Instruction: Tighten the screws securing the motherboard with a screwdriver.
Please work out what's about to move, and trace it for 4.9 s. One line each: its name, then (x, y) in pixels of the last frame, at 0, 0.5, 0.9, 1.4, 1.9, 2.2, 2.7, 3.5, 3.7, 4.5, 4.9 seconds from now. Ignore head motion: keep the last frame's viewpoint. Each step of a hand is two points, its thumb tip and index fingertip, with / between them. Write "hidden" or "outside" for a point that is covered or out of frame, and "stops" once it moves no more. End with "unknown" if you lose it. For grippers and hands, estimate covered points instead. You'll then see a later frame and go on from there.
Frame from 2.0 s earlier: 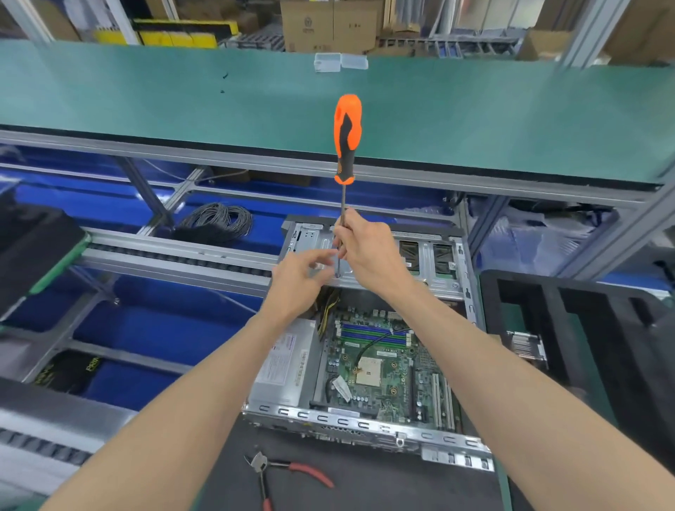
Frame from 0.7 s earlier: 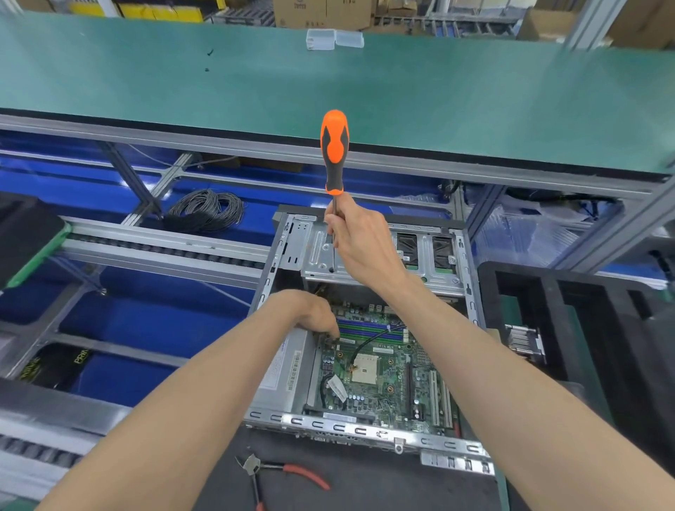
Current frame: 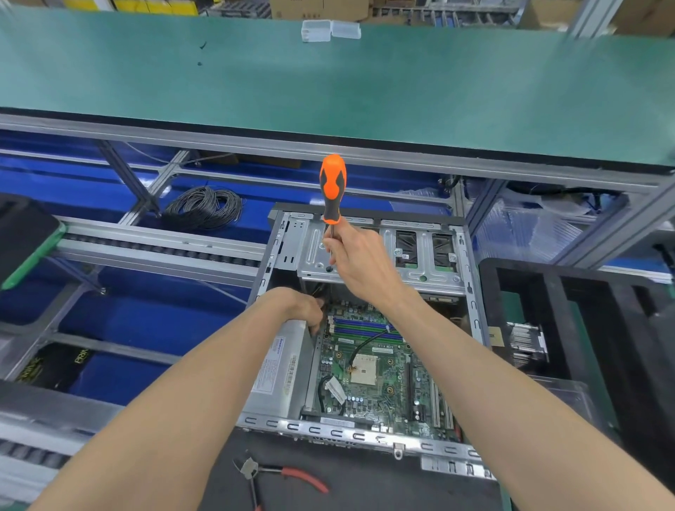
left hand: (309, 327)/(321, 295) (306, 332)/(323, 299) (308, 307)/(323, 298) (315, 205)/(322, 181) (342, 179)/(360, 168) (360, 180)/(349, 164) (362, 183)/(349, 161) (360, 183)/(345, 164) (325, 186)/(345, 152) (340, 184)/(346, 166) (316, 186)/(343, 156)
right hand: (330, 234)/(330, 234) (329, 235)/(329, 231) (334, 242)/(331, 246) (335, 245)/(332, 252) (317, 223)/(334, 204) (326, 203)/(337, 191) (313, 213)/(337, 204) (314, 211)/(322, 209) (330, 217)/(324, 209) (306, 219)/(322, 205) (322, 215)/(317, 208)

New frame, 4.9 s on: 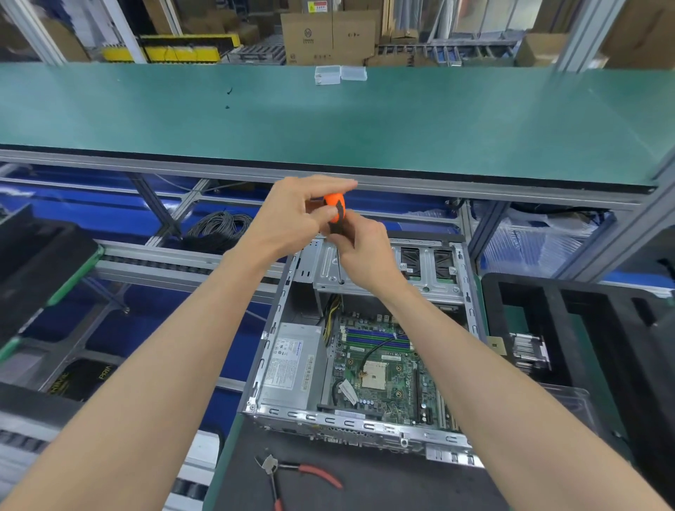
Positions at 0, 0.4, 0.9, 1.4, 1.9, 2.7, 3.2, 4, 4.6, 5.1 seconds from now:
orange and black screwdriver: (336, 227) (332, 224) (337, 228) (341, 225) (339, 225) (341, 223) (331, 226) (339, 225) (343, 221) (349, 205)
left hand: (329, 209)/(352, 184) (356, 209)/(338, 194) (343, 209)/(345, 194) (328, 206)/(354, 185) (362, 205)/(342, 190) (336, 207)/(357, 187) (358, 197)/(313, 196) (327, 322)/(334, 318) (332, 333)/(337, 327) (343, 312)/(336, 317)
right hand: (334, 233)/(330, 227) (319, 230)/(336, 224) (323, 235)/(335, 226) (343, 237)/(336, 227) (332, 238)/(335, 235) (339, 237)/(335, 226) (318, 244)/(336, 226) (344, 238)/(335, 224) (329, 231)/(343, 209) (334, 210)/(353, 197)

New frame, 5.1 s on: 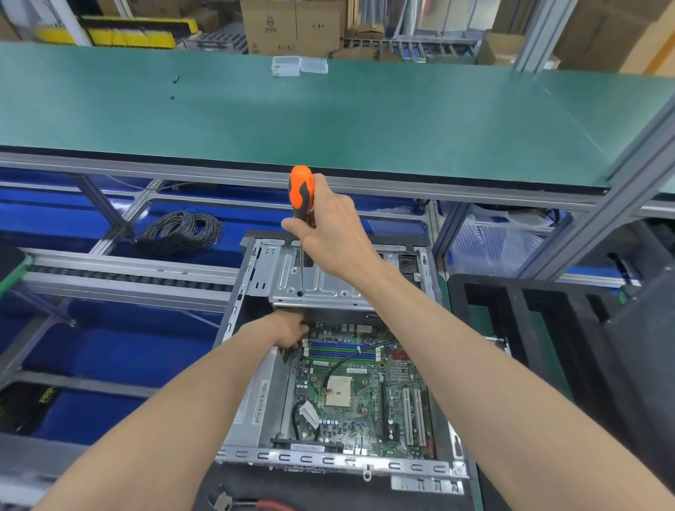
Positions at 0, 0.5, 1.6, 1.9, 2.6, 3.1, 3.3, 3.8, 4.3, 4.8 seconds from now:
orange and black screwdriver: (302, 212) (285, 224) (284, 228) (303, 216) (340, 183) (347, 195) (337, 254) (340, 277) (349, 238) (353, 229)
left hand: (305, 324)/(298, 328) (299, 325)/(301, 320) (307, 339)/(297, 336) (284, 340)/(281, 342) (289, 331)/(299, 333) (299, 330)/(308, 335) (295, 329)/(306, 336) (297, 333)/(305, 341) (323, 365)/(320, 343) (309, 323)/(319, 335)
right hand: (285, 218)/(305, 203) (268, 232)/(287, 213) (266, 234)/(286, 217) (282, 218)/(303, 217) (310, 175)/(331, 181) (321, 191)/(331, 199) (314, 248)/(322, 251) (322, 268)/(326, 274) (330, 230)/(336, 236) (333, 217)/(339, 224)

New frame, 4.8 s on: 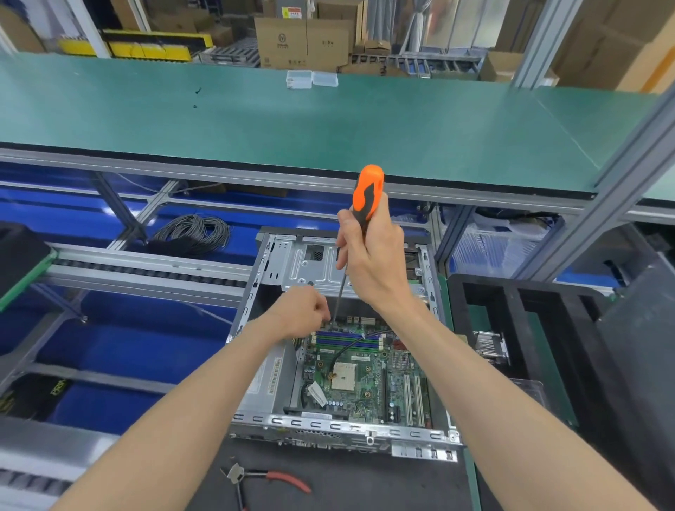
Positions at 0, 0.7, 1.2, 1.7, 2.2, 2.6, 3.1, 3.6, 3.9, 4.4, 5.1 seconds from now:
orange and black screwdriver: (362, 217) (321, 251) (317, 254) (317, 255) (315, 255) (309, 256) (303, 255) stops
left hand: (317, 310)/(326, 321) (322, 301)/(323, 302) (319, 301)/(322, 303) (314, 304)/(317, 310) (312, 304)/(312, 314) (314, 305)/(311, 309) (316, 306)/(309, 318) (315, 309)/(312, 313) (312, 308)/(314, 317) (316, 308)/(311, 313) (318, 304)/(315, 303)
right hand: (345, 206)/(349, 212) (300, 244)/(308, 247) (296, 248)/(303, 251) (297, 249)/(304, 252) (294, 251)/(306, 253) (289, 259)/(300, 259) (294, 272)/(291, 229) (288, 259)/(288, 213) (305, 266)/(278, 225) (291, 260)/(274, 226) (298, 243)/(286, 229)

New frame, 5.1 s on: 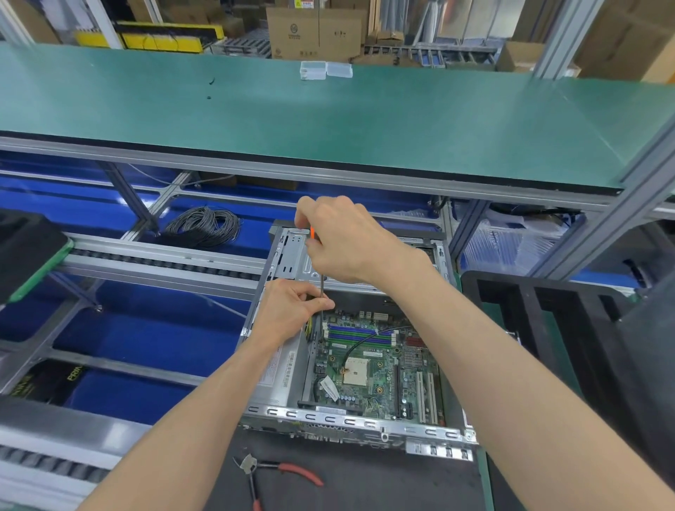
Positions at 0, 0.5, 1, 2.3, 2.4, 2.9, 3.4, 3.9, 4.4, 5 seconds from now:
orange and black screwdriver: (319, 249) (321, 245) (323, 245) (325, 255) (329, 254) (329, 257) (330, 258) (329, 258) (330, 248) (344, 234)
left hand: (333, 297)/(330, 296) (332, 297)/(334, 294) (329, 297)/(332, 295) (332, 305)/(331, 304) (333, 305)/(331, 301) (334, 307)/(332, 307) (335, 310)/(334, 311) (334, 313)/(331, 313) (336, 311)/(330, 313) (340, 319)/(331, 314)
right hand: (315, 236)/(303, 222) (304, 222)/(317, 219) (295, 222)/(323, 221) (332, 246)/(308, 246) (317, 243)/(316, 241) (333, 254)/(317, 250) (338, 251)/(319, 254) (340, 254)/(313, 238) (316, 251)/(317, 221) (325, 232)/(345, 245)

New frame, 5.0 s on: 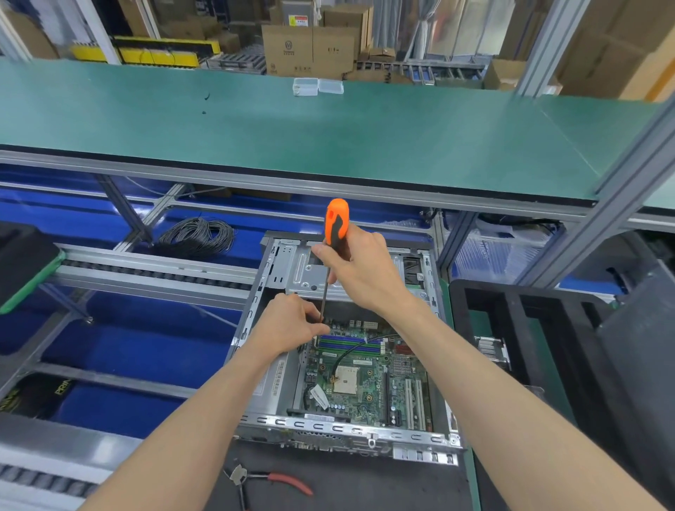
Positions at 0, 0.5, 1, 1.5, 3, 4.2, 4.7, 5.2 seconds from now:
orange and black screwdriver: (333, 243) (374, 221) (411, 197) (426, 250) (423, 271) stops
left hand: (331, 326)/(322, 322) (347, 332)/(336, 326) (345, 313)/(338, 337) (390, 316)/(387, 314) (405, 323)/(406, 318) stops
right hand: (314, 242)/(334, 254) (360, 215)/(378, 232) (390, 187)/(406, 205) (408, 244)/(427, 258) (407, 267)/(427, 276) stops

